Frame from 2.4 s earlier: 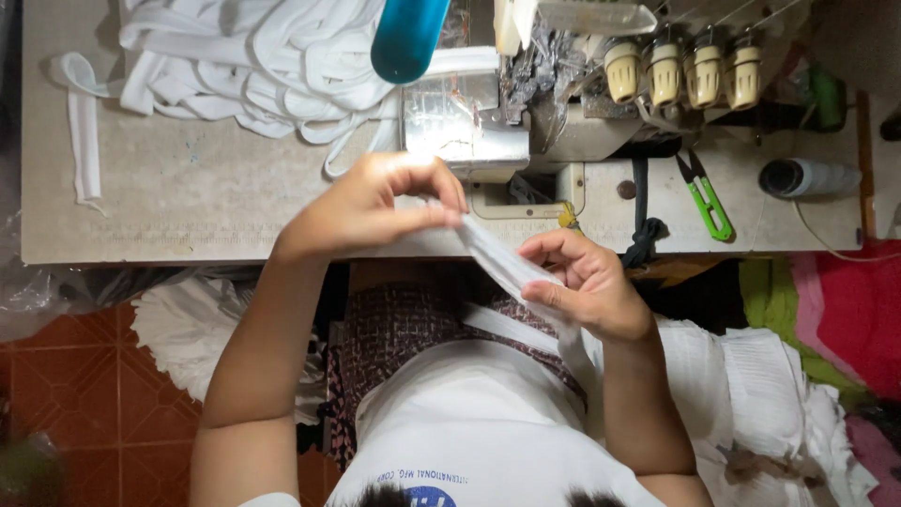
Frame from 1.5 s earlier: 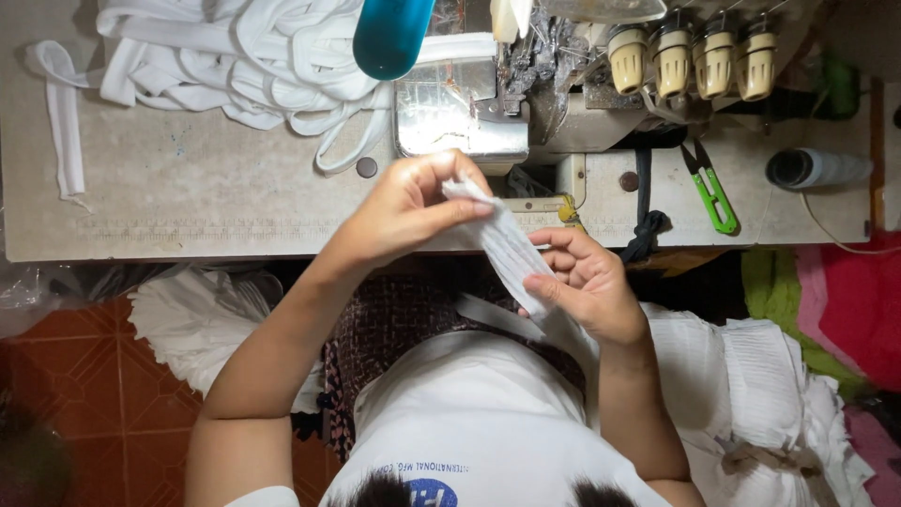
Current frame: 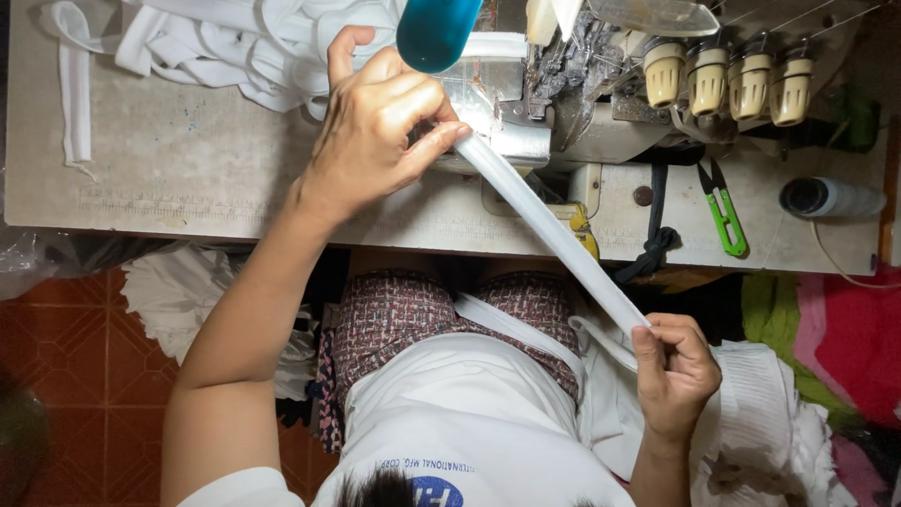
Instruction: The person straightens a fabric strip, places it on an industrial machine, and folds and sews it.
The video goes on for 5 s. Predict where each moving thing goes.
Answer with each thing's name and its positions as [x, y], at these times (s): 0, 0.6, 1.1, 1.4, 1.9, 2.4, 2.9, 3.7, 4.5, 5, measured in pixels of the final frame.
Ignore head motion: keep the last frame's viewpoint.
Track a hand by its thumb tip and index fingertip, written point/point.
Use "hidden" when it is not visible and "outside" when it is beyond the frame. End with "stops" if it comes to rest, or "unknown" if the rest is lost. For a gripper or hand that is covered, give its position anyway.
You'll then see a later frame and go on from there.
white fabric strip: [563, 246] [518, 281] [517, 294] [519, 297] [535, 274] [528, 241] [542, 226] [506, 187] [531, 195] [529, 203]
left hand: [471, 128]/[436, 126] [469, 179]/[487, 139] [543, 196]/[551, 149] [543, 199]/[552, 134] [505, 211]/[547, 163] [496, 200]/[546, 177] [512, 205]/[561, 169] [489, 307]/[483, 263] [462, 277]/[476, 243] [510, 298]/[510, 267]
right hand: [638, 327]/[643, 342] [538, 357]/[543, 336] [494, 374]/[526, 381] [500, 387]/[522, 386] [503, 361]/[549, 371] [518, 298]/[523, 305] [530, 238]/[531, 247] [515, 310]/[515, 299] [513, 268]/[520, 262] [516, 303]/[519, 302]

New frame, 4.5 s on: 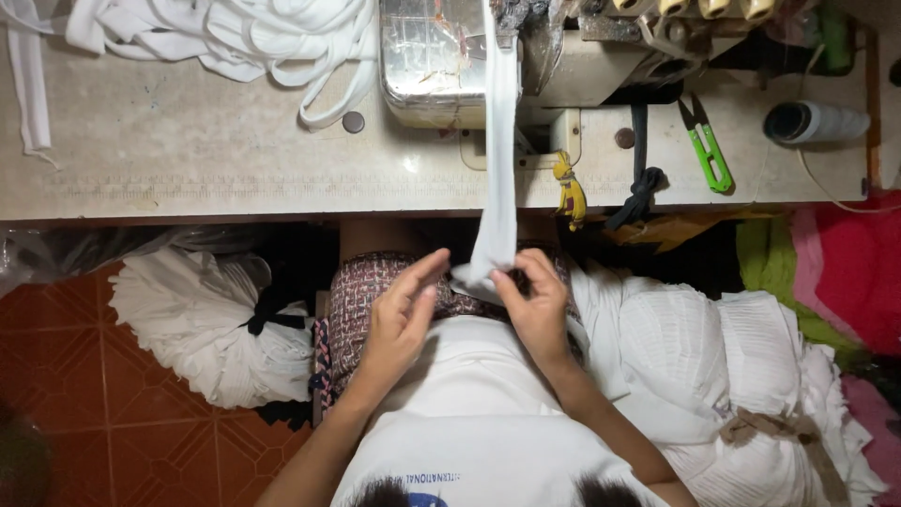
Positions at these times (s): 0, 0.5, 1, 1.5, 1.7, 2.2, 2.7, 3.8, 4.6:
white fabric strip: [498, 197] [497, 205] [506, 207] [503, 216] [506, 210] [504, 182] [510, 168] [502, 192] [515, 149]
left hand: [434, 288]/[445, 252] [487, 304]/[485, 272] [468, 315]/[478, 268] [458, 157]/[508, 146] [458, 170]/[511, 154] [465, 173]/[501, 150] [469, 206]/[497, 172] [480, 175]/[507, 157] [479, 183]/[515, 170]
right hand: [488, 273]/[494, 266] [493, 308]/[496, 308] [501, 343]/[500, 341] [489, 337]/[495, 347] [488, 319]/[495, 312] [482, 262]/[492, 276] [498, 236]/[508, 229] [499, 279]/[492, 275] [514, 199]/[504, 204]

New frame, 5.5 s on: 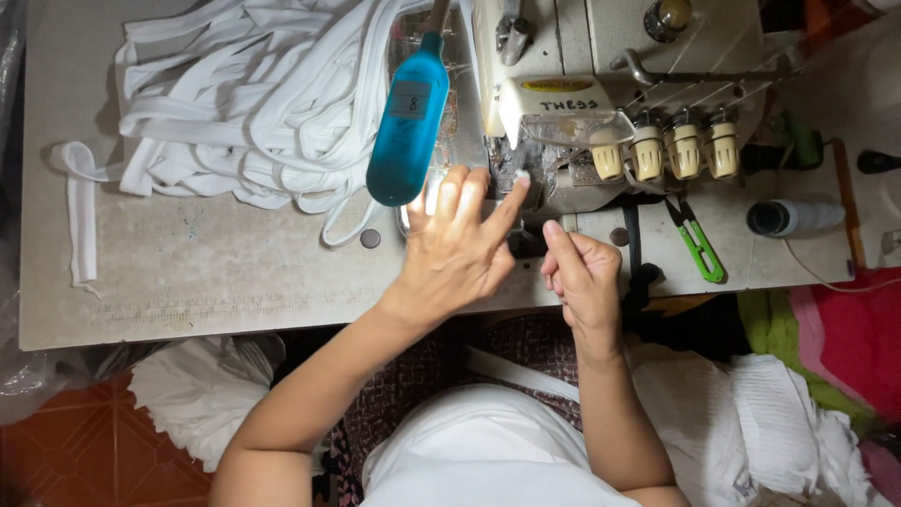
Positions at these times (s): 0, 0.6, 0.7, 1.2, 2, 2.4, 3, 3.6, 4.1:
white fabric strip: [476, 120] [474, 131] [478, 114] [473, 82] stops
white fabric strip: [521, 376] [497, 359] [499, 361] [526, 323] [470, 303] [555, 357] [528, 293] [513, 275] [520, 276]
left hand: [498, 240]/[527, 189] [440, 104]/[431, 99] [449, 103]/[433, 59] [490, 199]/[497, 184] [365, 254]/[382, 234] [509, 383]/[528, 369] [526, 237]/[542, 208] [474, 170]/[471, 178] [444, 225]/[442, 219]
right hand: [548, 223]/[539, 271] [524, 377]/[539, 378] [524, 376]/[539, 376] [564, 300]/[552, 283] [497, 362]/[508, 358] [517, 381]/[499, 327] [500, 313]/[507, 288] [547, 334]/[548, 280] [600, 328]/[603, 329]

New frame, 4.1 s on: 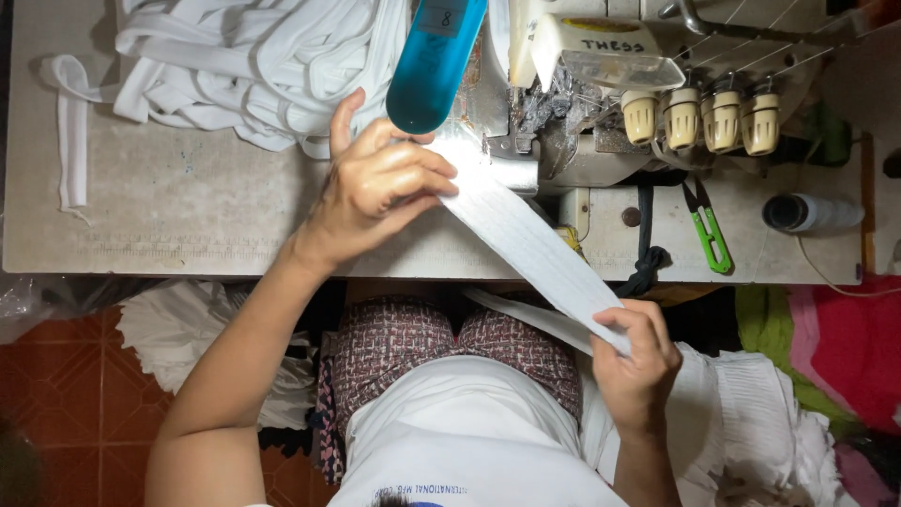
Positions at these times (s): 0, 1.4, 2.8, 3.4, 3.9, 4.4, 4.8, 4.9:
white fabric strip: [535, 253] [517, 307] [524, 234] [534, 232] [540, 219] [510, 219] [514, 245] [510, 234]
left hand: [455, 196]/[453, 188] [520, 232]/[531, 174] [513, 249]/[536, 192] [522, 62]/outside [451, 298]/[456, 288] [488, 311]/[505, 317] [484, 362]/[477, 364] [489, 372]/[485, 374]
right hand: [601, 317]/[604, 318] [499, 383]/[536, 394] [523, 259]/[504, 266] [522, 291]/[529, 265] [549, 330]/[551, 323] [506, 309]/[492, 301] [498, 339]/[492, 339] [488, 359]/[488, 349]

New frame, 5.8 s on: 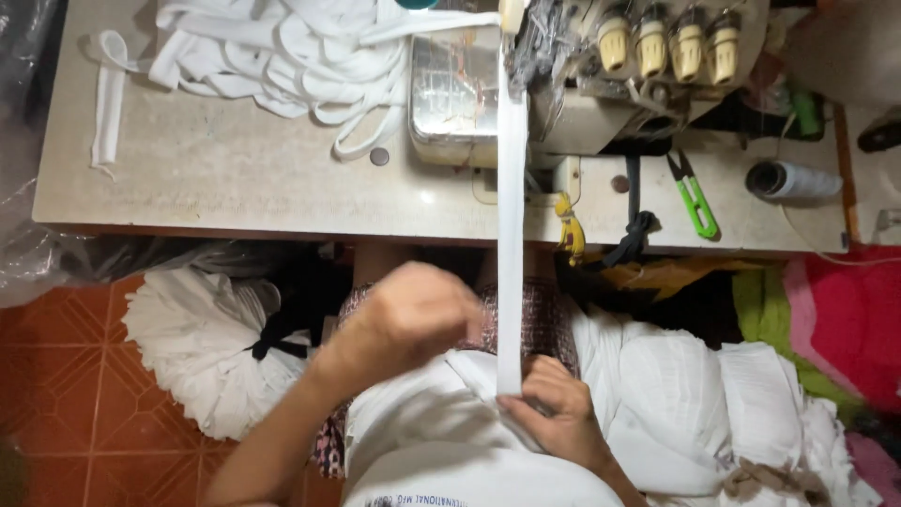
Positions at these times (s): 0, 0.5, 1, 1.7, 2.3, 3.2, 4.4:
white fabric strip: [511, 239] [510, 247] [508, 245] [507, 211] [510, 216] [517, 221] [524, 174]
left hand: [482, 336]/[482, 323] [485, 199]/[516, 173] [476, 220]/[510, 200] [484, 222]/[493, 201] [497, 300]/[493, 296] [487, 216]/[516, 186] [491, 221]/[518, 187]
right hand: [499, 398]/[515, 410] [497, 368]/[520, 384] [499, 330]/[498, 338] [492, 257]/[501, 252] [504, 301]/[497, 294] [510, 291]/[504, 299] [529, 179]/[519, 228]

